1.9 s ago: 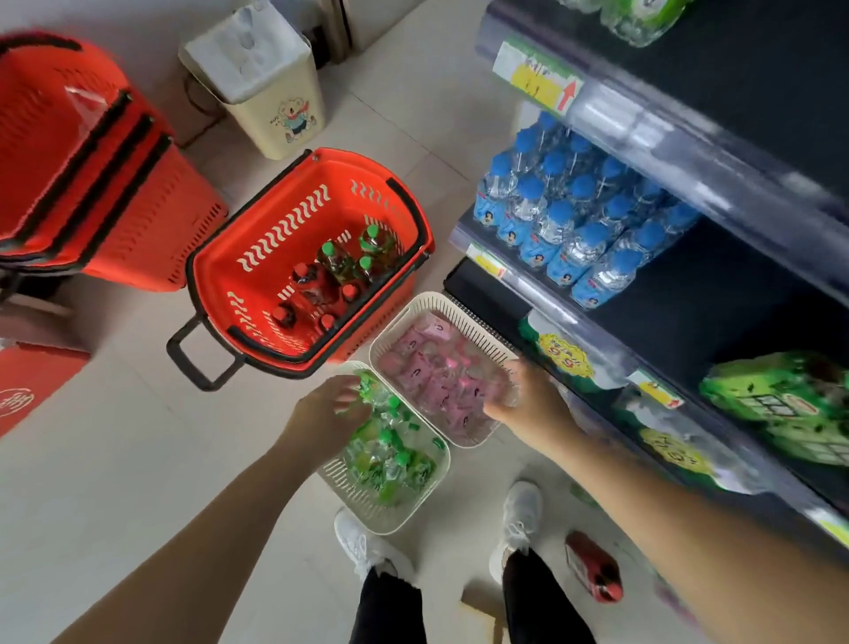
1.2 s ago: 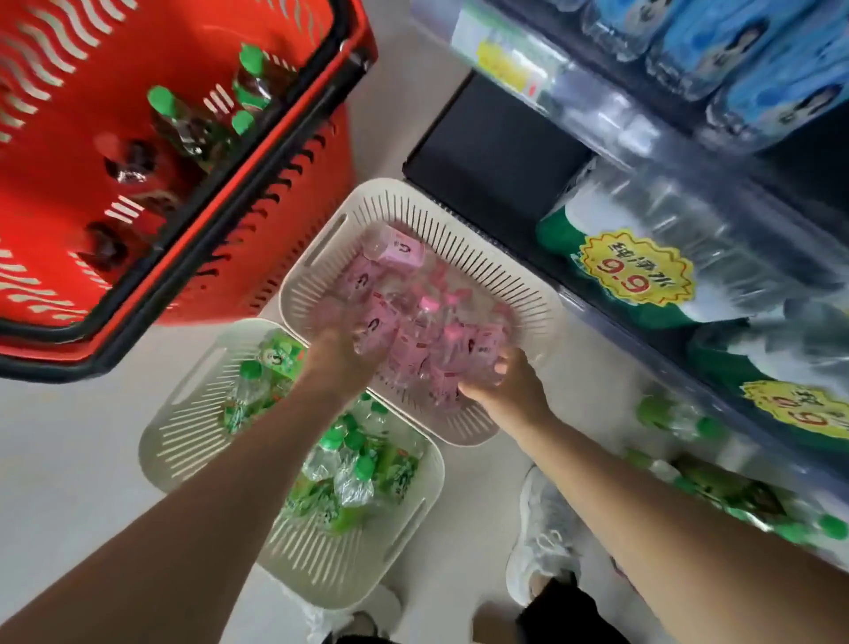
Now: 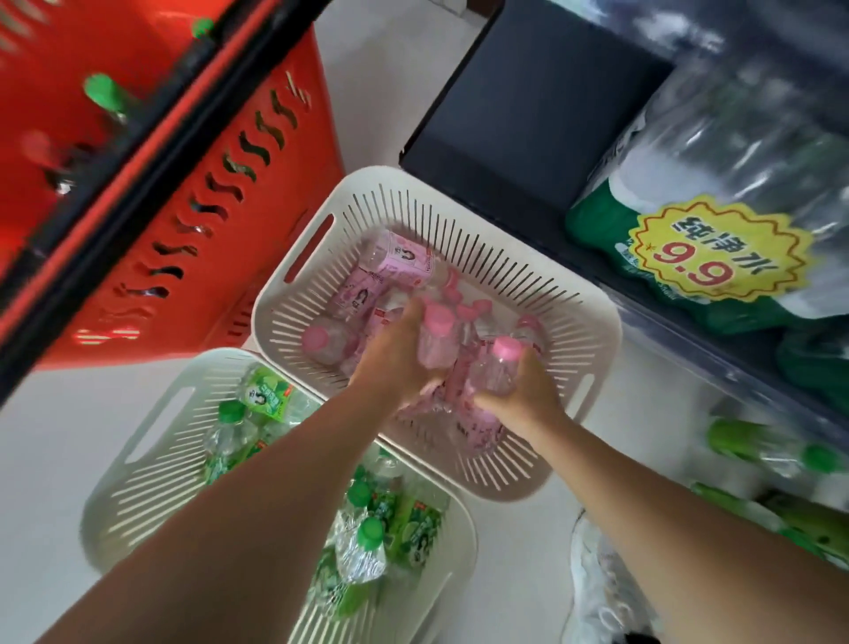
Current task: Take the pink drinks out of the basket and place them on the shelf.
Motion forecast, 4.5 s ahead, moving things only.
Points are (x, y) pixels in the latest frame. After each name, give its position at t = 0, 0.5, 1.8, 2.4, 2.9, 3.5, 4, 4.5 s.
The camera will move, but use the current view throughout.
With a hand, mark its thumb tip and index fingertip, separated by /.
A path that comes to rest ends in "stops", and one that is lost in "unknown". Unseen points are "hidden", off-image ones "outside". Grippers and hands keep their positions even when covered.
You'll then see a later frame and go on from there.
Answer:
pink-label drink bottle: (490, 385) (544, 406) hidden hidden hidden hidden hidden hidden
pink-label drink bottle: (432, 352) (337, 354) hidden hidden hidden hidden hidden hidden
left hand: (452, 371)/(432, 307) (407, 333)/(318, 209) unknown
right hand: (472, 397)/(496, 355) (536, 374)/(544, 318) unknown

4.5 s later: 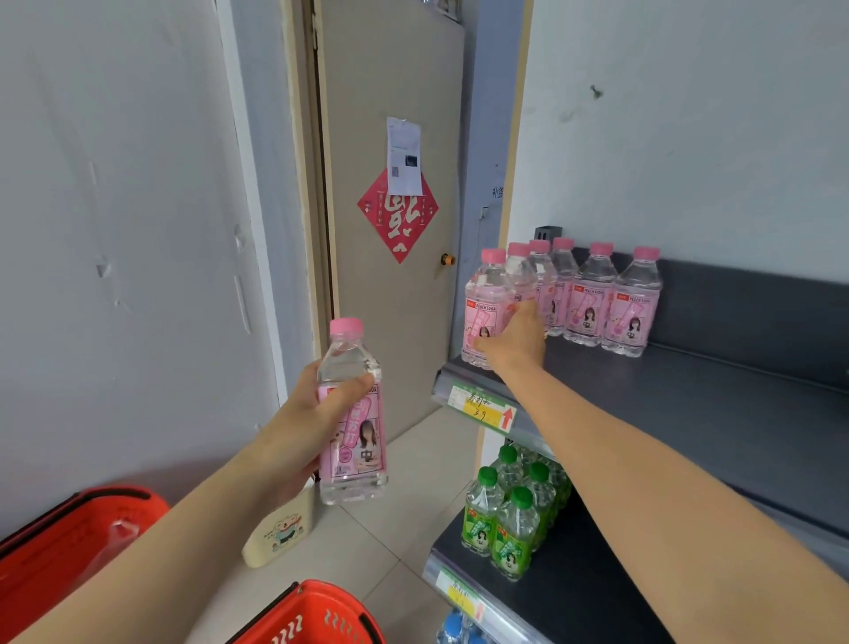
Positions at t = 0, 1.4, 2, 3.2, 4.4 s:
pink-label drink bottle: (350, 413) (588, 330) (595, 343) (574, 309) (572, 301)
left hand: (370, 377)/(358, 360) (639, 330)/(579, 289) (629, 357)/(596, 315) (462, 366)/(464, 342) (413, 420)/(416, 390)
right hand: (472, 340)/(510, 312) (679, 317)/(717, 283) (641, 340)/(661, 303) (544, 333)/(592, 317) (551, 317)/(606, 284)

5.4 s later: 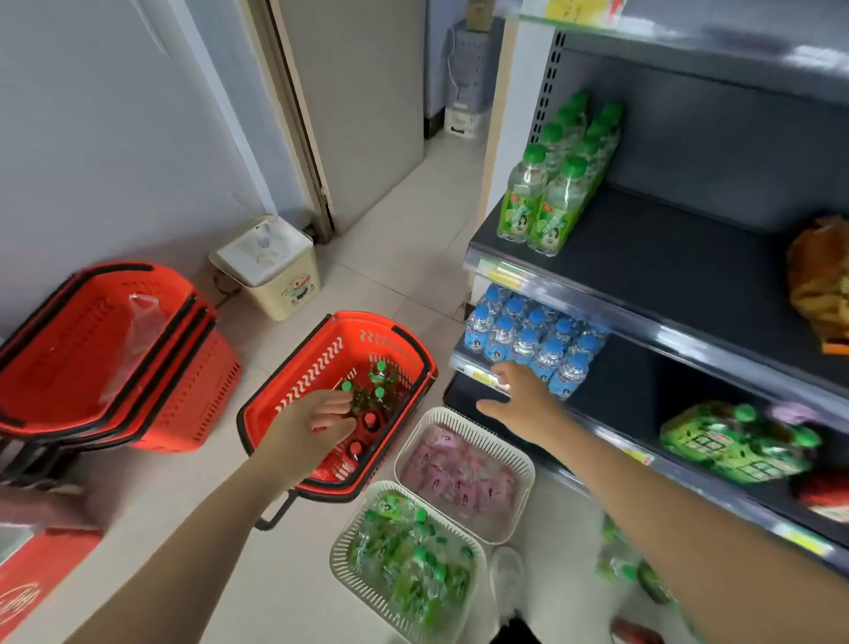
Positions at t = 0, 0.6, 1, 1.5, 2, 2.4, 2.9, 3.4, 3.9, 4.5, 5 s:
pink-label drink bottle: hidden hidden (465, 480) (465, 480) (468, 480) (473, 491) (490, 469) (512, 428) (509, 386) (536, 230) outside
pink-label drink bottle: hidden hidden (448, 463) (448, 463) (453, 466) (457, 461) (466, 437) (454, 404) (381, 374) (205, 336) (319, 50)
left hand: (354, 423)/(356, 398) (418, 463)/(420, 445) (435, 492)/(428, 478) (457, 483)/(449, 462) (443, 493)/(437, 458) (456, 490)/(442, 453) (463, 468)/(439, 427) (443, 434)/(409, 383) (388, 382)/(338, 310) (313, 334)/(219, 219) (397, 139)/outside
right hand: (478, 401)/(491, 367) (487, 475)/(499, 457) (482, 489)/(493, 477) (467, 496)/(480, 475) (460, 489)/(478, 477) (466, 508)/(477, 489) (482, 481)/(494, 468) (502, 437)/(497, 430) (482, 371)/(480, 364) (494, 214)/(497, 200) outside

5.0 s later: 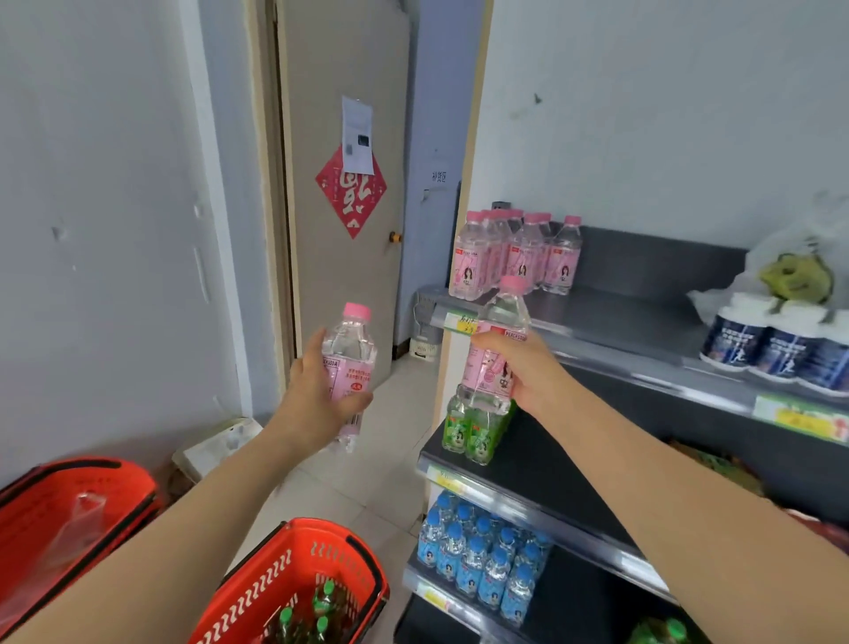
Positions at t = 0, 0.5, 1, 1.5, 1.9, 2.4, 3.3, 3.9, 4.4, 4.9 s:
pink-label drink bottle: (495, 345) (550, 257) (514, 263) (517, 261) (516, 257) (517, 255) (543, 238) stops
pink-label drink bottle: (348, 372) (410, 309) (407, 300) (415, 294) (414, 292) (428, 293) (519, 246) (525, 257) (523, 258) (517, 255)
left hand: (373, 396)/(327, 323) (430, 327)/(379, 272) (414, 317)/(377, 264) (422, 309)/(386, 258) (423, 309)/(384, 259) (435, 311)/(399, 261) (536, 258)/(500, 211) (536, 272)/(502, 234) (527, 283)/(489, 247) (516, 282)/(487, 264)
right hand: (466, 346)/(473, 334) (515, 241)/(535, 246) (494, 249)/(537, 250) (495, 287)/(519, 271) (502, 281)/(524, 267) (505, 277)/(528, 263) (583, 250)/(599, 231) (592, 259)/(604, 242) (578, 266)/(589, 248) (575, 269)/(587, 251)

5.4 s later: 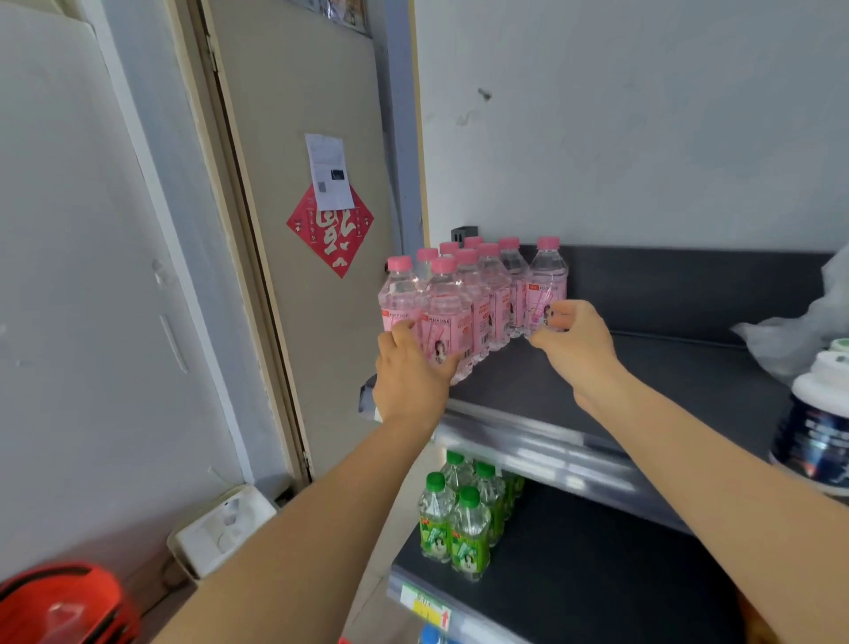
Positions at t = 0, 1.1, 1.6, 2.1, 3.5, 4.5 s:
left hand: (457, 351)/(412, 326) outside outside outside outside outside
right hand: (532, 334)/(551, 300) outside outside outside outside outside

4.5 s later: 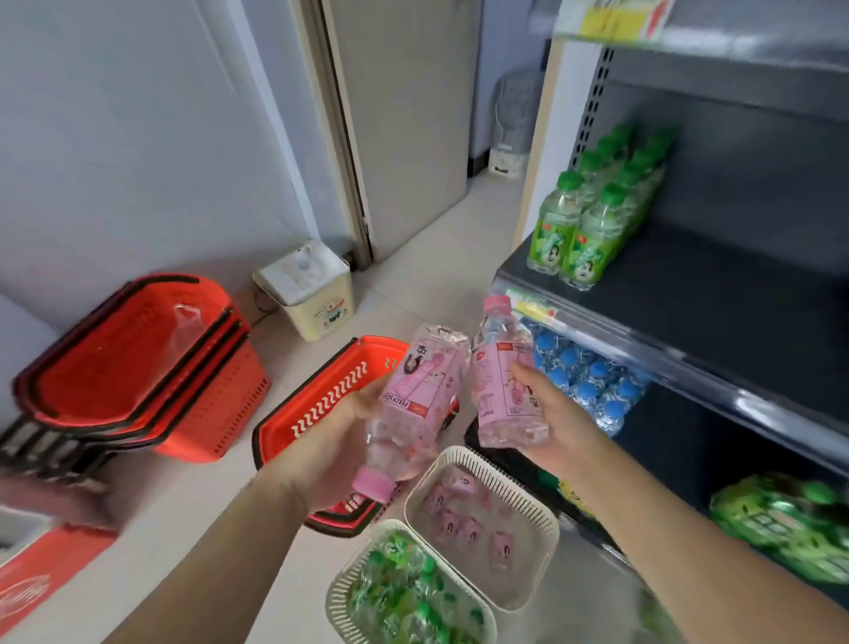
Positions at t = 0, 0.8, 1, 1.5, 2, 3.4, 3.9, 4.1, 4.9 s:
pink-label drink bottle: (505, 376) (481, 128) outside outside outside outside outside outside outside
pink-label drink bottle: (415, 405) (228, 77) outside outside outside outside outside outside outside
left hand: (402, 423)/(438, 396) (258, 130)/outside outside outside outside outside outside outside outside
right hand: (498, 368)/(479, 370) (426, 157)/(461, 37) (442, 54)/outside outside outside outside outside outside outside

